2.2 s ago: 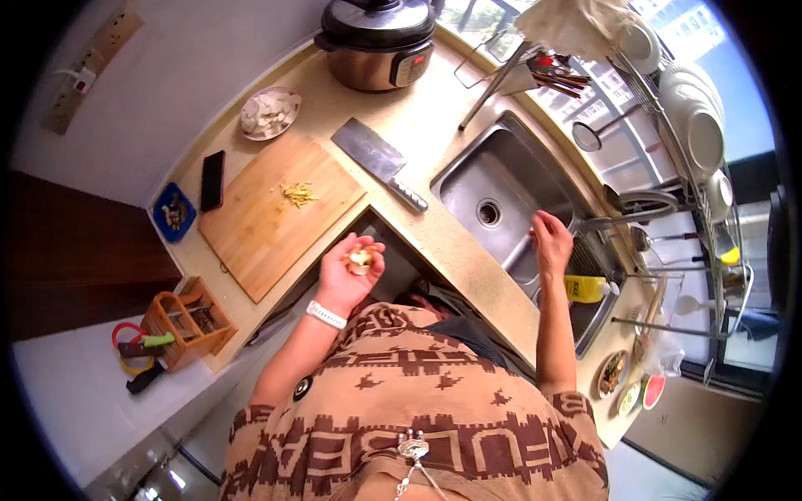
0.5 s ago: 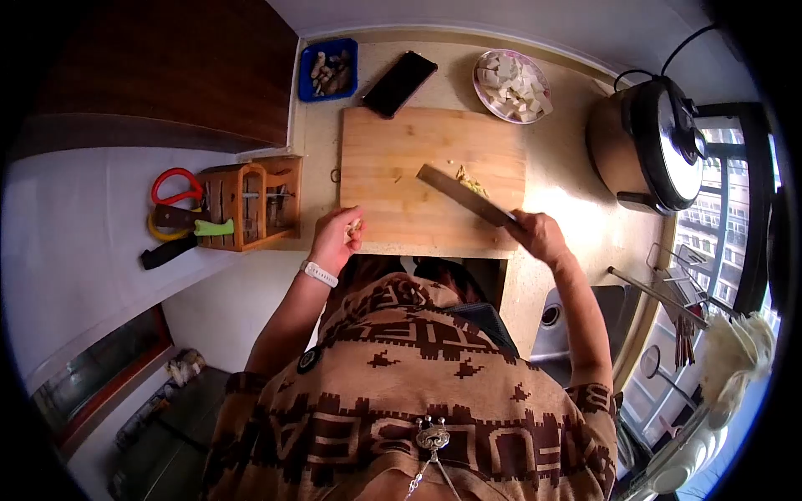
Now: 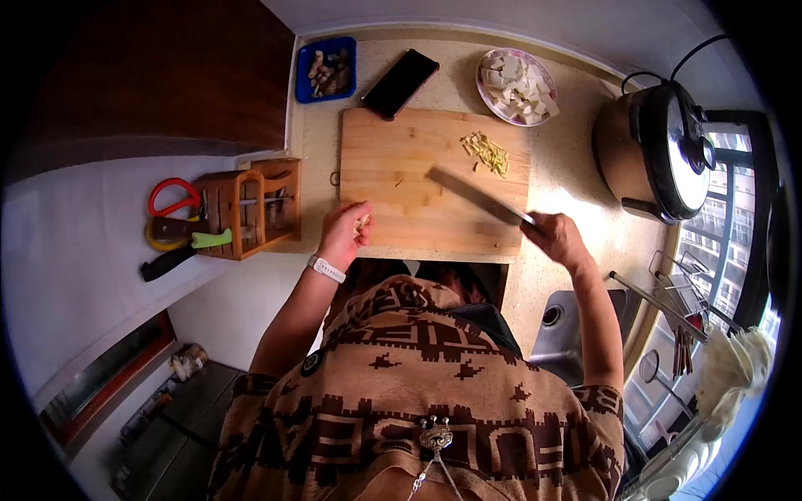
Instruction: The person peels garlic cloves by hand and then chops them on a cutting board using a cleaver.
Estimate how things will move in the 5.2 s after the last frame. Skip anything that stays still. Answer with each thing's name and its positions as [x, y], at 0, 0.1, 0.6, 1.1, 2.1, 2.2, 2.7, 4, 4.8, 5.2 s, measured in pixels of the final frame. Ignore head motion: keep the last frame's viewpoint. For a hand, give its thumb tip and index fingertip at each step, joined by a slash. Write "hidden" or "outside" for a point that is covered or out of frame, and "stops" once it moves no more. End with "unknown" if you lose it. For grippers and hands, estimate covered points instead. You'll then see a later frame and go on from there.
steel cleaver: [482, 199] [480, 230] [483, 167] [440, 196] [420, 235] [428, 239] [524, 325] [483, 261] [448, 216] [438, 219]
handful of garlic cloves: [361, 225] [361, 221] [375, 194] [373, 179] [370, 148] stops
left hand: [367, 205]/[366, 210] [367, 201]/[366, 207] [383, 178]/[381, 181] [388, 149]/[381, 142] [392, 218]/[391, 192] [398, 217]/[401, 192] [504, 248]/[505, 245] [388, 167]/[380, 154] [404, 203]/[399, 177] [404, 204]/[397, 178]
right hand: [525, 228]/[527, 220] [523, 252]/[523, 241] [516, 210]/[518, 205] [476, 238]/[480, 253] [454, 262]/[459, 281] [460, 269]/[464, 290] [502, 338]/[491, 350] [488, 305]/[504, 280] [465, 273]/[464, 243] [464, 274]/[458, 243]

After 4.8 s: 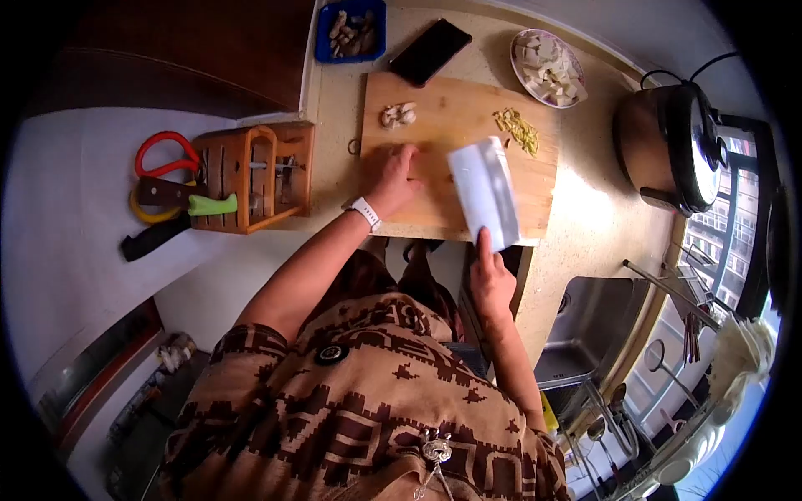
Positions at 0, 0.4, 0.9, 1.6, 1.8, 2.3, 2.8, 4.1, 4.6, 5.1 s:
steel cleaver: [485, 200] [479, 203] [524, 222] [527, 236] [528, 236] [506, 225] [548, 229] [496, 227] [538, 235] [511, 226]
garlic clove: hidden hidden hidden hidden hidden hidden [494, 193] [472, 141] stops
left hand: [419, 184]/[415, 155] [420, 185]/[414, 156] [412, 162]/[406, 136] [492, 205]/[489, 193] [494, 203]/[494, 189] [444, 177]/[449, 156] [485, 215]/[496, 202] [444, 197]/[448, 190] [467, 208]/[469, 197] [476, 193]/[478, 191]
right hand: [484, 262]/[486, 231] [482, 263]/[480, 230] [506, 280]/[519, 248] [505, 291]/[521, 263] [505, 291]/[523, 264] [492, 285]/[501, 251] [512, 280]/[535, 255] [488, 283]/[495, 250] [507, 289]/[526, 263] [494, 279]/[506, 252]

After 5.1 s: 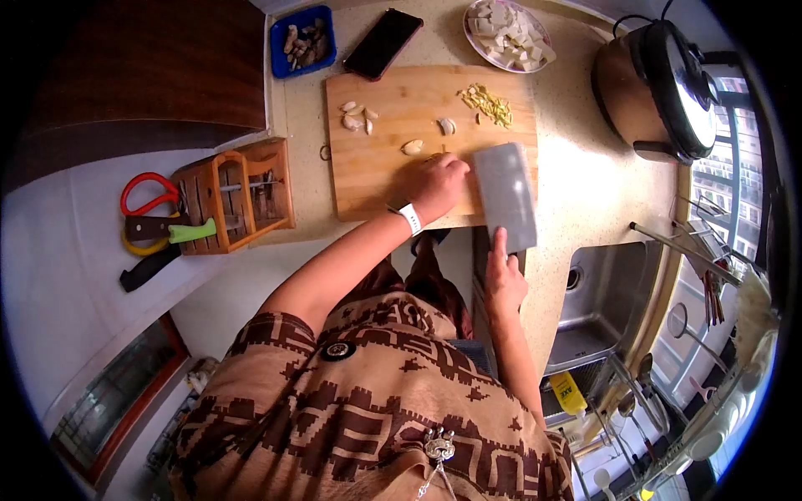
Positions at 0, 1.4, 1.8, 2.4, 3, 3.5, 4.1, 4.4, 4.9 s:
steel cleaver: [505, 203] [532, 202] [525, 212] [507, 210] [535, 205] [540, 199] [525, 216] [498, 220] [517, 220]
garlic clove: [466, 172] [452, 134] stops
garlic clove: [371, 114] hidden [486, 181] [476, 146] [466, 114] stops
left hand: [462, 175]/[464, 173] [404, 127]/[407, 126] [475, 187]/[480, 173] [445, 181]/[452, 169] [470, 186]/[473, 176] [375, 118]/[379, 109] [473, 193]/[481, 188] [443, 187]/[454, 169] [447, 183]/[457, 166]
right hand: [497, 261]/[504, 231] [509, 266]/[533, 237] [502, 268]/[522, 241] [506, 273]/[504, 235] [513, 266]/[530, 238] [508, 264]/[532, 235] [507, 278]/[528, 248] [494, 276]/[502, 248] [511, 278]/[520, 245]

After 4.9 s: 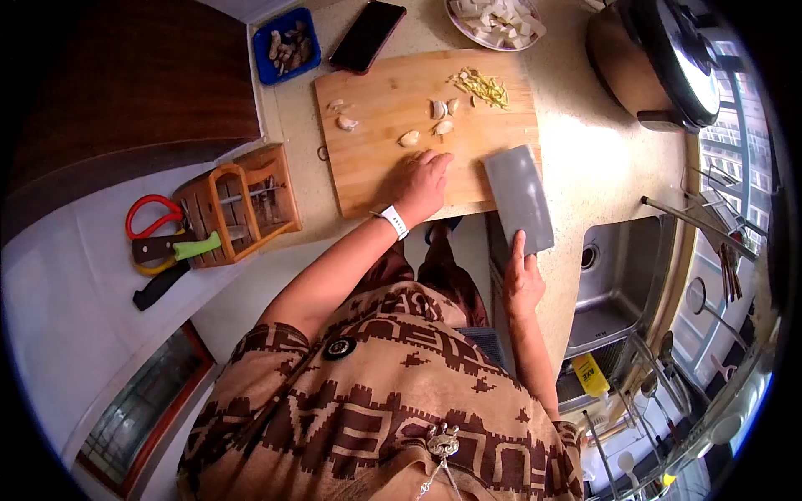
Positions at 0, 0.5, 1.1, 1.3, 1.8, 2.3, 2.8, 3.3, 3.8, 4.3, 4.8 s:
steel cleaver: [520, 205] [522, 207] [494, 185] [488, 173] [538, 183] [510, 191] [555, 180] [537, 185] [540, 188] [505, 192] [541, 183]
garlic clove: [347, 123] [347, 123] [347, 123] [348, 118] [390, 128] [442, 142] [499, 163] [444, 126] stops
garlic clove: [345, 108] [345, 108] [345, 108] [345, 108] [345, 108] [345, 108] [345, 108] [417, 131] [493, 163] hidden hidden
left hand: [443, 176]/[451, 158] [443, 174]/[453, 158] [404, 155]/[407, 136] [349, 127]/[353, 113] [495, 175]/[500, 170] [447, 179]/[452, 166] [485, 183]/[494, 167] [349, 101]/[355, 89] [488, 170]/[490, 167] [446, 181]/[453, 166] [488, 190]/[496, 172]
right hand: [519, 265]/[524, 231] [524, 266]/[527, 233] [508, 252]/[505, 216] [496, 240]/[500, 204] [517, 246]/[532, 215] [508, 252]/[518, 218] [531, 241]/[551, 212] [518, 249]/[536, 217] [519, 249]/[539, 221] [508, 256]/[513, 220] [516, 240]/[540, 214]

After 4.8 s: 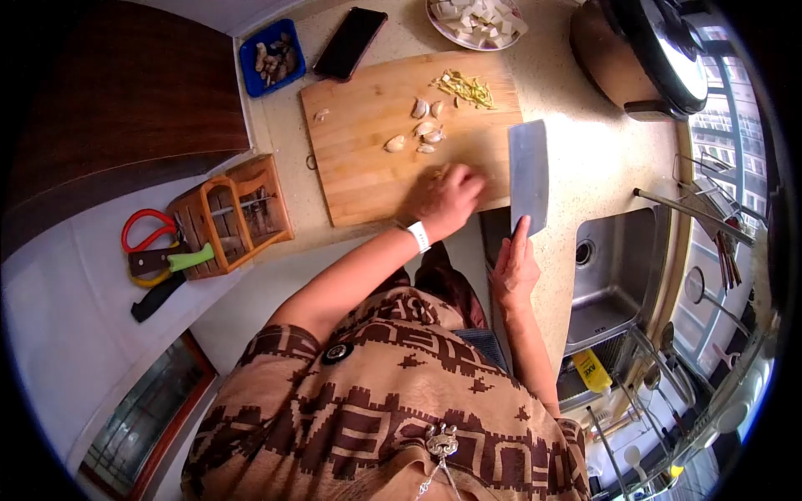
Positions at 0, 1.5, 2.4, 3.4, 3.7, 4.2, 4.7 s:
steel cleaver: [529, 185] [497, 195] [508, 196] [559, 162] [552, 157] [573, 174] [573, 174]
small garlic clove: [322, 114] hidden hidden hidden [471, 171] [517, 223] [528, 228]
left hand: [476, 196]/[482, 177] [429, 183]/[434, 172] [426, 182]/[432, 170] [469, 156]/[466, 153] [472, 178]/[470, 170] [491, 212]/[503, 198] [507, 219]/[516, 203]
right hand: [506, 243]/[528, 216] [499, 259]/[504, 225] [503, 257]/[511, 226] [554, 217]/[561, 187] [550, 205]/[554, 180] [506, 216]/[497, 208] [516, 221]/[511, 221]

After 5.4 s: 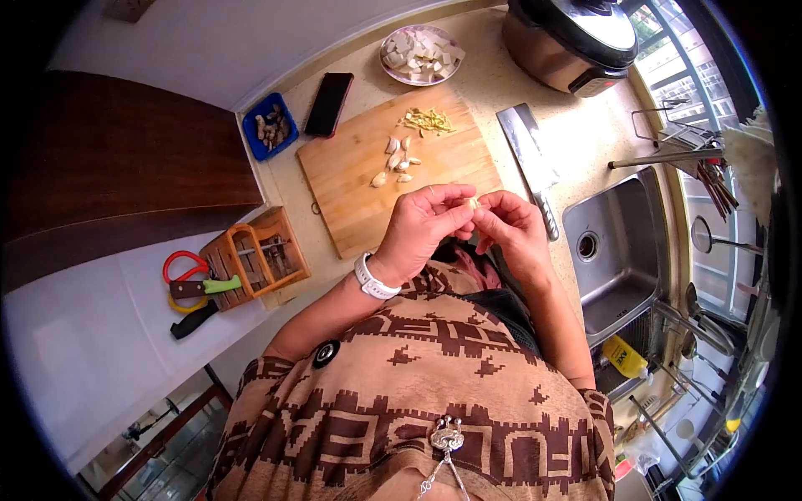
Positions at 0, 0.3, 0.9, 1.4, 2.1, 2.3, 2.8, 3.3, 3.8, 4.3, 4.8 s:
garlic clove: [393, 160] [393, 160] [393, 160] [404, 161] [420, 163] [419, 167] [430, 168] [425, 171] [426, 188] [421, 177] [415, 173]
small garlic clove: [472, 203] [462, 217] [323, 167] stops
left hand: [466, 209]/[474, 194] [457, 215]/[464, 206] [384, 173]/[384, 156] [421, 166]/[419, 162] [403, 174]/[401, 166] [418, 173]/[418, 166] [425, 173]/[421, 166] [420, 176]/[416, 167] [419, 181]/[427, 176] [423, 182]/[429, 175] [411, 177]/[410, 169]
right hand: [480, 207]/[477, 212] [490, 198]/[487, 205] [585, 223]/[582, 223] [475, 186]/[471, 183] [422, 171]/[419, 176] [425, 169]/[416, 173] [435, 176]/[435, 173] [434, 182]/[434, 175] [432, 190]/[432, 193] [424, 185]/[425, 185] [424, 174]/[426, 179]

